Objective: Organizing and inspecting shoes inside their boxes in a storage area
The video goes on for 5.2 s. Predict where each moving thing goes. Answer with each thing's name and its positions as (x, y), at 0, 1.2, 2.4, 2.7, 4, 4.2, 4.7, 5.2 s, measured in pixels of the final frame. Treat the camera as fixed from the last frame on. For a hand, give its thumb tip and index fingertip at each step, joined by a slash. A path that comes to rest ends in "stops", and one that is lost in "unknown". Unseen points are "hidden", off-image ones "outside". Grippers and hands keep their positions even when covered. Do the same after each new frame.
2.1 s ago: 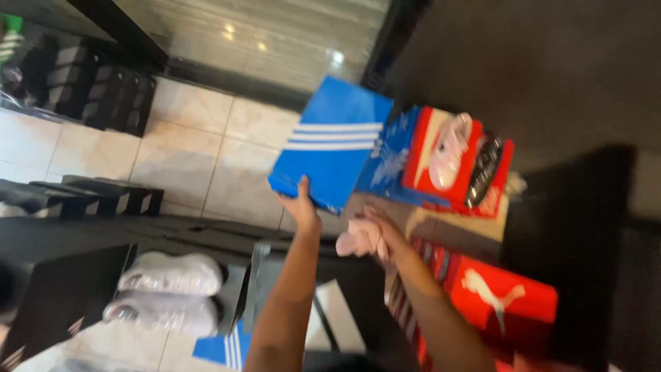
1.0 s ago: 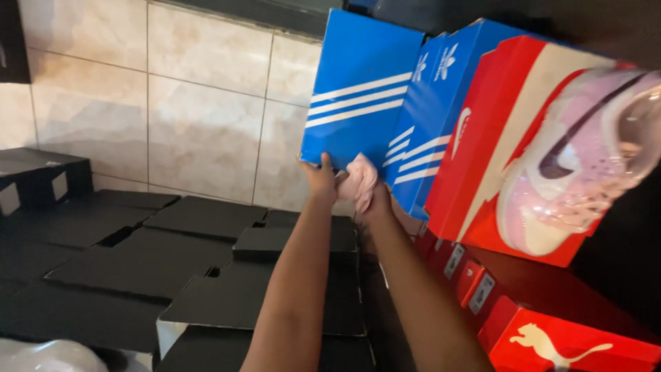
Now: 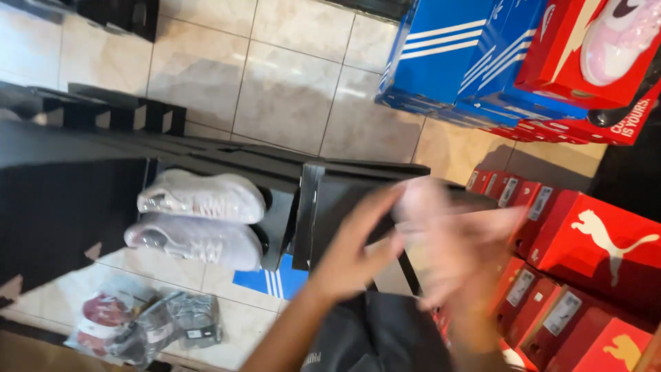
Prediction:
pink cloth: (444, 238) (331, 289) outside (467, 352) (274, 362) (366, 317) (340, 222) (242, 241)
blue Adidas shoebox: (271, 280) (286, 257) outside (365, 293) (361, 333) (346, 335) (342, 309) (353, 336)
left hand: (399, 234)/(402, 191) (270, 254)/(249, 245) outside (296, 294)/(275, 269) (280, 266)/(249, 228) (274, 270)/(249, 232) (263, 277)/(237, 239) (259, 277)/(247, 238)
right hand: (498, 223)/(440, 222) (326, 275)/(327, 269) outside (477, 344)/(463, 299) outside (321, 360)/(333, 347) (309, 212)/(336, 218) (253, 254)/(246, 223)

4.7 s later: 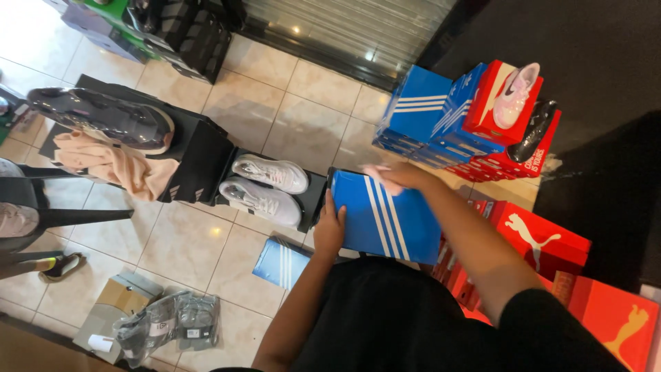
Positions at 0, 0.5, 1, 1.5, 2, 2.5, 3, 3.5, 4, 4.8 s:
pink cloth: (384, 178) (340, 184) (380, 190) (390, 199) (398, 222) (438, 216) (441, 221) (362, 251) (435, 267) (386, 236)
left hand: (343, 208)/(328, 192) (340, 209)/(333, 192) (338, 208)/(332, 189) (338, 207)/(330, 190) (342, 204)/(334, 187) (344, 206)/(335, 190) (343, 204)/(335, 189) (344, 207)/(336, 190) (346, 209)/(337, 191) (374, 239)/(376, 217)
right hand: (373, 168)/(380, 181) (344, 189)/(342, 175) (373, 208)/(374, 190) (377, 237)/(373, 210) (393, 261)/(384, 239) (425, 224)/(444, 202) (431, 221)/(447, 217) (376, 245)/(362, 248) (402, 255)/(418, 251) (396, 231)/(392, 236)

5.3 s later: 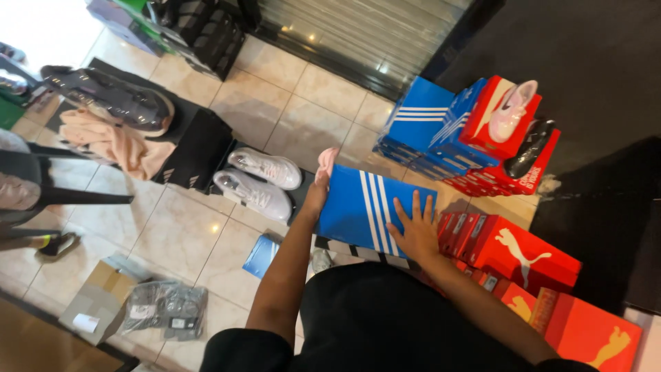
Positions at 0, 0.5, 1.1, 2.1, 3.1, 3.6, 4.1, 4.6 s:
pink cloth: (326, 162) (315, 154) (395, 174) (359, 210) (383, 131) (384, 123) (374, 137) (354, 141)
left hand: (322, 173)/(332, 159) (326, 177)/(316, 161) (408, 176)/(388, 178) (355, 226)/(366, 209) (385, 147)/(367, 125) (391, 135)/(397, 119) (380, 157)/(387, 140) (367, 159)/(368, 146)
right hand: (387, 225)/(395, 199) (389, 226)/(396, 201) (388, 226)/(397, 202) (387, 228)/(390, 200) (425, 182)/(438, 166) (424, 190)/(438, 168) (422, 195)/(435, 173) (426, 190)/(443, 168)

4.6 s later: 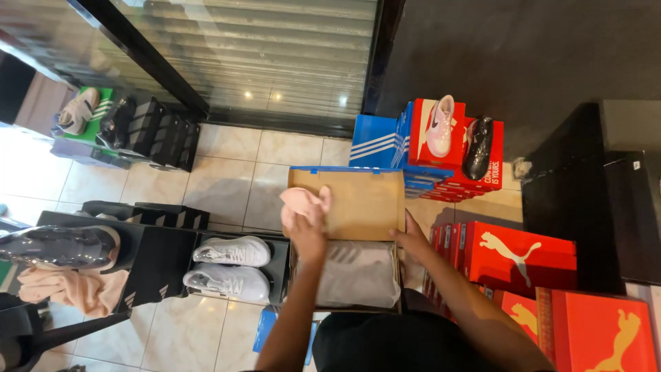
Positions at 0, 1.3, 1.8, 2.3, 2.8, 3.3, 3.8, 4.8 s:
pink cloth: (305, 207) (381, 236) (274, 312) (278, 329) (316, 300) (367, 184) (383, 196) (381, 184)
blue Adidas shoebox: (346, 256) (341, 262) (336, 277) (318, 300) (351, 235) (365, 129) (380, 139) (383, 134)
left hand: (322, 220)/(320, 207) (372, 249)/(377, 244) (268, 287)/(261, 276) (278, 302)/(284, 295) (305, 275)/(316, 266) (352, 171)/(361, 172) (374, 187)/(373, 193) (378, 163)/(379, 179)
right hand: (388, 234)/(398, 207) (387, 234)/(393, 209) (386, 265)/(399, 246) (372, 293)/(387, 266) (418, 198)/(410, 181) (393, 186)/(399, 172) (379, 191)/(383, 180) (376, 189)/(390, 170)

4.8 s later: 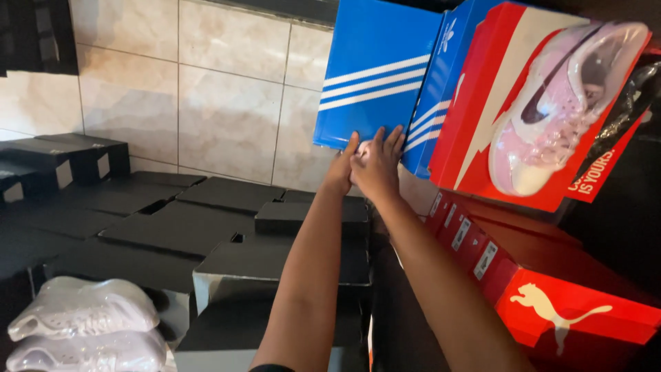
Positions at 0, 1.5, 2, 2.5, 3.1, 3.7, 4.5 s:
pink cloth: (362, 153) outside (324, 289) (316, 345) outside outside outside
blue Adidas shoebox: (376, 81) hidden hidden hidden (353, 66) stops
blue Adidas shoebox: (218, 330) (218, 330) (276, 268) (232, 341) outside outside outside
left hand: (359, 127)/(361, 143) outside (260, 276)/(239, 263) outside/(196, 362) outside outside outside
right hand: (353, 159)/(382, 128) outside (311, 290)/(312, 291) (292, 350)/(302, 349) outside outside outside

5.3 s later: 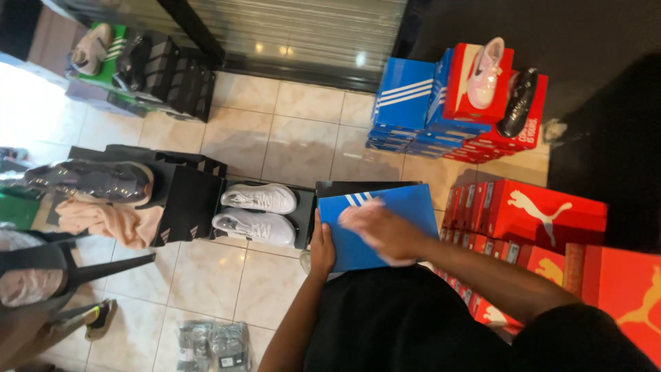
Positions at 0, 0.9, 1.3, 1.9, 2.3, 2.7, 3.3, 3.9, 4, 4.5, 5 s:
pink cloth: (362, 219) (407, 209) (438, 216) (443, 245) (393, 249) (331, 277) (361, 226) (323, 209) (323, 224) (356, 177) (365, 178)
blue Adidas shoebox: (377, 227) (374, 222) (384, 216) (396, 215) (395, 217) (398, 221) (383, 219) (383, 214) (381, 217) stops
left hand: (325, 221)/(317, 206) (327, 216)/(316, 202) (343, 212)/(322, 197) (370, 196)/(363, 177) (371, 201)/(363, 182) (369, 202)/(361, 183) (367, 225)/(365, 209) (316, 198)/(320, 197) (319, 208)/(321, 209) (356, 169)/(347, 172) (384, 179)/(367, 181)
right hand: (362, 225)/(343, 211) (390, 236)/(386, 211) (430, 202)/(433, 186) (458, 239)/(468, 235) (410, 238)/(433, 247) (353, 251)/(350, 261) (398, 224)/(381, 213) (400, 219)/(408, 189) stops

